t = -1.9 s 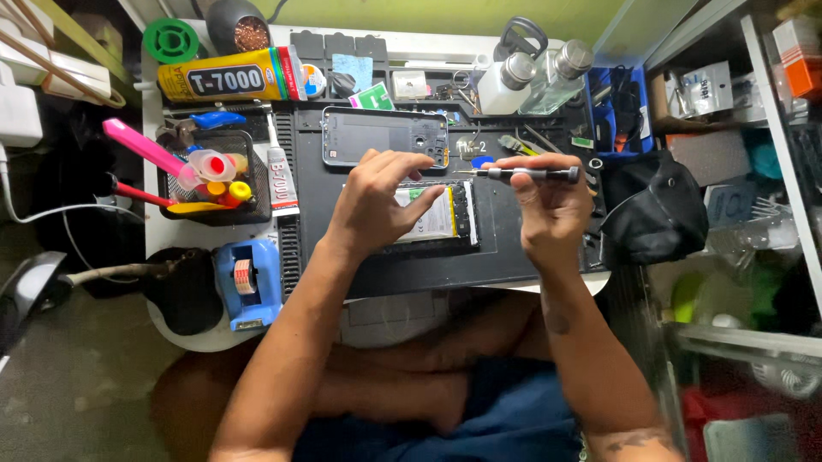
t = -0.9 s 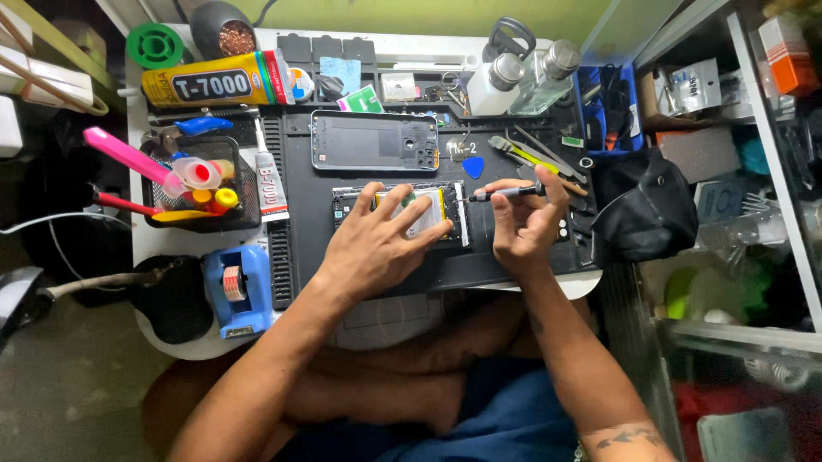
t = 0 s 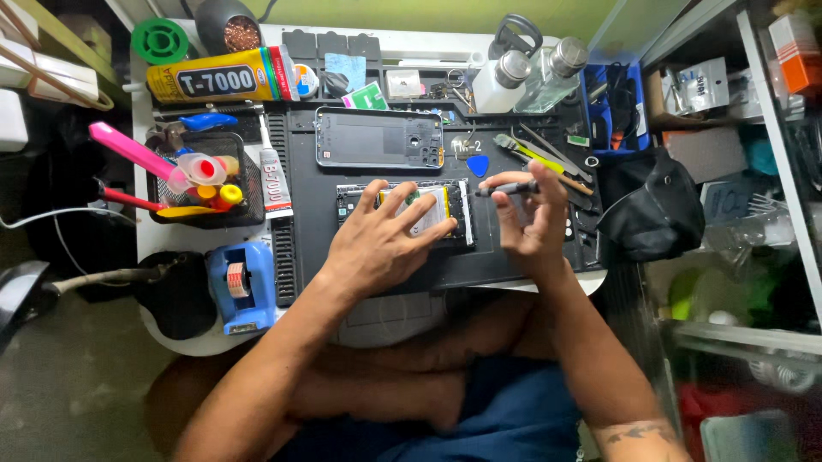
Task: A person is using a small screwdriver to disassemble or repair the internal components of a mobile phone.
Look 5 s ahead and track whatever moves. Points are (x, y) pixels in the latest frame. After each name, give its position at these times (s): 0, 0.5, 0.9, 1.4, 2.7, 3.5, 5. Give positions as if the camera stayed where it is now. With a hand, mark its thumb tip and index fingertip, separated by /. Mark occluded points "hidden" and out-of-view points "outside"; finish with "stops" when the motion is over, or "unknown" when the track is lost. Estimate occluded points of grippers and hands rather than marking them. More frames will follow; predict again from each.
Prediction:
black precision screwdriver: (507, 190) (521, 193) (511, 201) (506, 202) (482, 201) stops
left hand: (422, 247)/(451, 225) (426, 245)/(449, 223) (425, 245)/(448, 226) (425, 242)/(446, 226) (427, 239)/(433, 220) stops
right hand: (499, 195)/(534, 158) (521, 196)/(566, 158) (510, 206)/(552, 168) (501, 209)/(535, 174) (477, 203)/(488, 193) (475, 202)/(499, 192) (483, 200)/(486, 174)

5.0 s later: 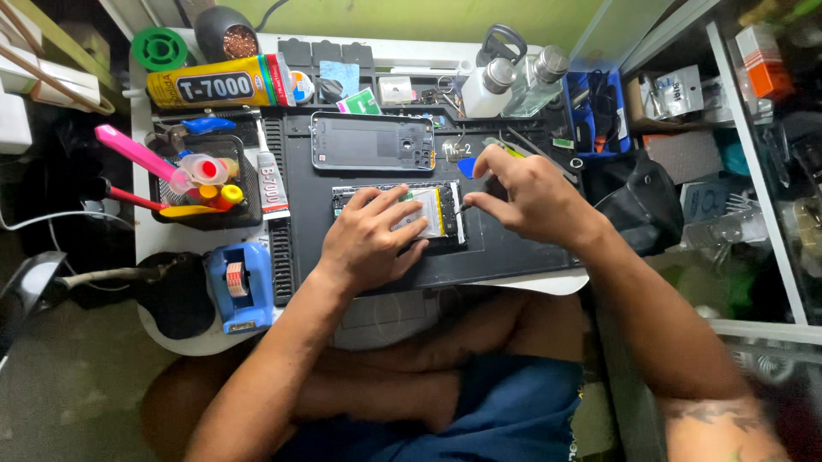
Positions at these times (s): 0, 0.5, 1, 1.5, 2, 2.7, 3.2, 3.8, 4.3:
black precision screwdriver: (478, 196) (531, 183) (527, 189) (472, 198) (469, 196) (468, 191) (464, 196) stops
left hand: (422, 241)/(428, 220) (422, 239)/(428, 219) (423, 240)/(428, 219) (416, 222)/(421, 212) (409, 214)/(416, 207) (408, 210)/(410, 206) stops
right hand: (475, 198)/(477, 174) (522, 185)/(546, 154) (520, 192)/(544, 162) (467, 202)/(487, 171) (464, 198)/(484, 170) (461, 194)/(484, 165) (456, 199)/(476, 171) (449, 207)/(467, 183) (450, 206)/(469, 181)

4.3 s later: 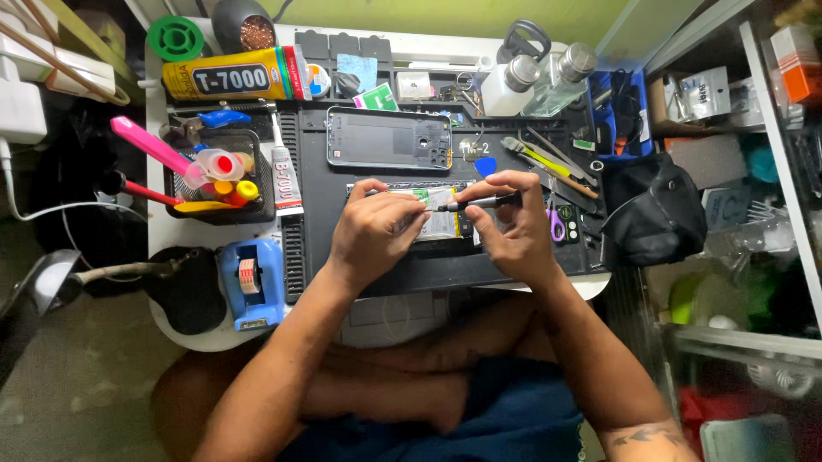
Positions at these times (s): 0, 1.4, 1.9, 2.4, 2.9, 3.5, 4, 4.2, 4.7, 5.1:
black precision screwdriver: (480, 203) (516, 198) (512, 199) (512, 199) (519, 197) (534, 163) (544, 190) (543, 197) (544, 197) (534, 205)
left hand: (423, 213)/(425, 211) (439, 246)/(457, 219) (437, 246)/(458, 218) (438, 246)/(456, 219) (437, 246)/(457, 216) (425, 248)/(419, 189) (422, 244)/(427, 184) stops
right hand: (469, 209)/(490, 184) (507, 201)/(529, 173) (505, 203)/(523, 176) (505, 203)/(523, 178) (512, 199)/(534, 176) (530, 163)/(564, 138) (536, 189)/(578, 175) (535, 195)/(576, 184) (539, 197)/(579, 183) (526, 207)/(566, 196)

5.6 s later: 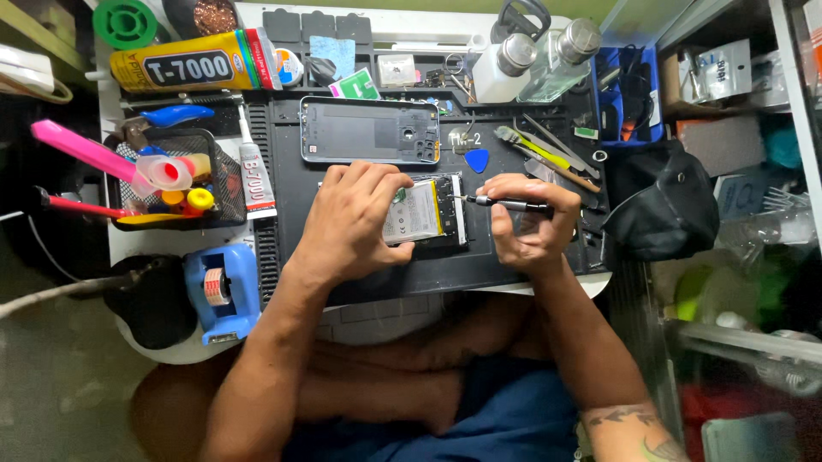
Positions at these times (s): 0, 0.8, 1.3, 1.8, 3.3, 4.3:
black precision screwdriver: (507, 204) (482, 201) (455, 193) (457, 188) (464, 197) (471, 192)
left hand: (409, 246)/(410, 183) (409, 247)/(410, 188) (399, 248)/(380, 178) (392, 258)/(359, 164) (380, 252)/(363, 178) (381, 250)/(364, 181)
right hand: (493, 203)/(525, 190) (481, 196)/(500, 189) (458, 178)/(475, 174) (462, 185)/(475, 170) (464, 180)/(474, 165) (462, 172)/(485, 160)

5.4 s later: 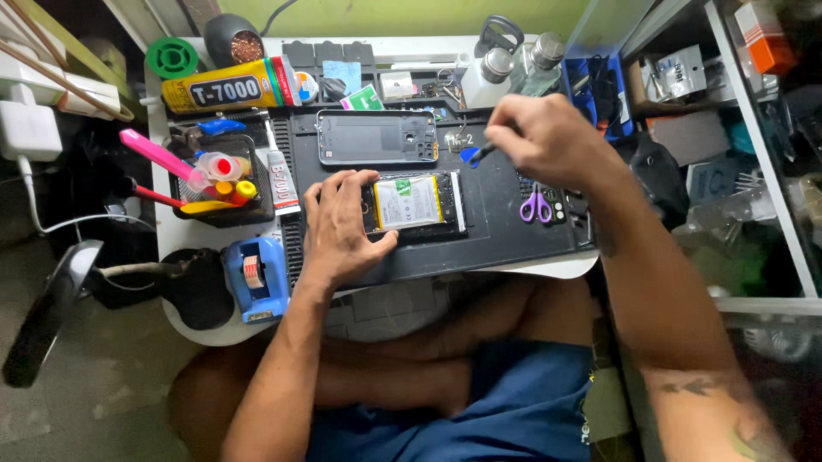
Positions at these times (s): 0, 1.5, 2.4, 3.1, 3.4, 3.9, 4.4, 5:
black precision screwdriver: (488, 148) (506, 159) stops
small wooden-handled brush: hidden (536, 158) (458, 192) (459, 188) (465, 188) (461, 189) (455, 201) (432, 203)
left hand: (391, 236)/(375, 177) (391, 237)/(377, 178) (406, 234)/(392, 180) (406, 235)/(400, 188) (409, 232)/(406, 191) (414, 235)/(404, 185) (409, 240)/(375, 177) (406, 243)/(382, 178)
right hand: (491, 140)/(500, 146) (557, 170)/(558, 165) (458, 194)/(455, 192) (463, 190)/(457, 188) (469, 187)/(462, 188) (464, 187)/(458, 188) (455, 200)/(450, 200) (439, 204)/(432, 199)

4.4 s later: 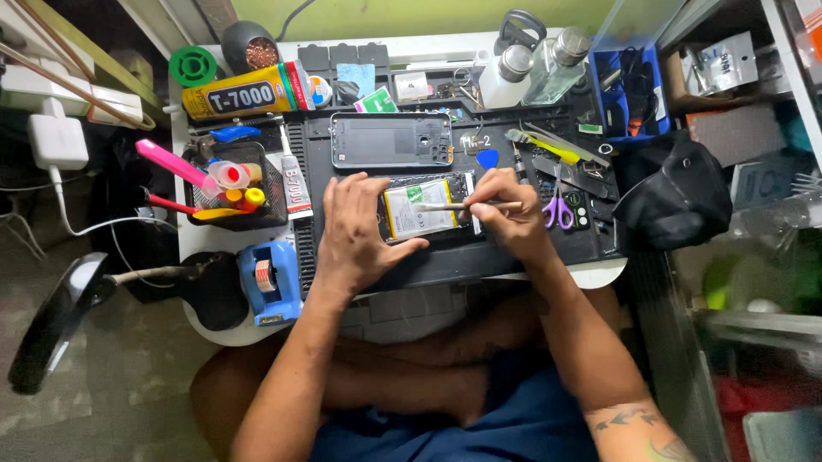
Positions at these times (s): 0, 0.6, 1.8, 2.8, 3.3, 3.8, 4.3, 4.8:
small wooden-handled brush: (469, 207) (445, 209) (506, 180) (508, 168) (510, 170) (512, 173) (509, 174) (506, 182)
left hand: (422, 245)/(388, 181) (419, 248)/(395, 183) (415, 241)/(417, 206) (397, 245)/(399, 192) (396, 245)/(399, 194) (396, 244)/(397, 193) (396, 240)/(394, 179) (397, 240)/(393, 178)
right hand: (470, 206)/(464, 206) (452, 210)/(445, 204) (509, 173)/(502, 179) (518, 162)/(508, 166) (520, 161)/(511, 165) (523, 162)/(513, 169) (523, 164)/(511, 171) (514, 170)/(506, 177)

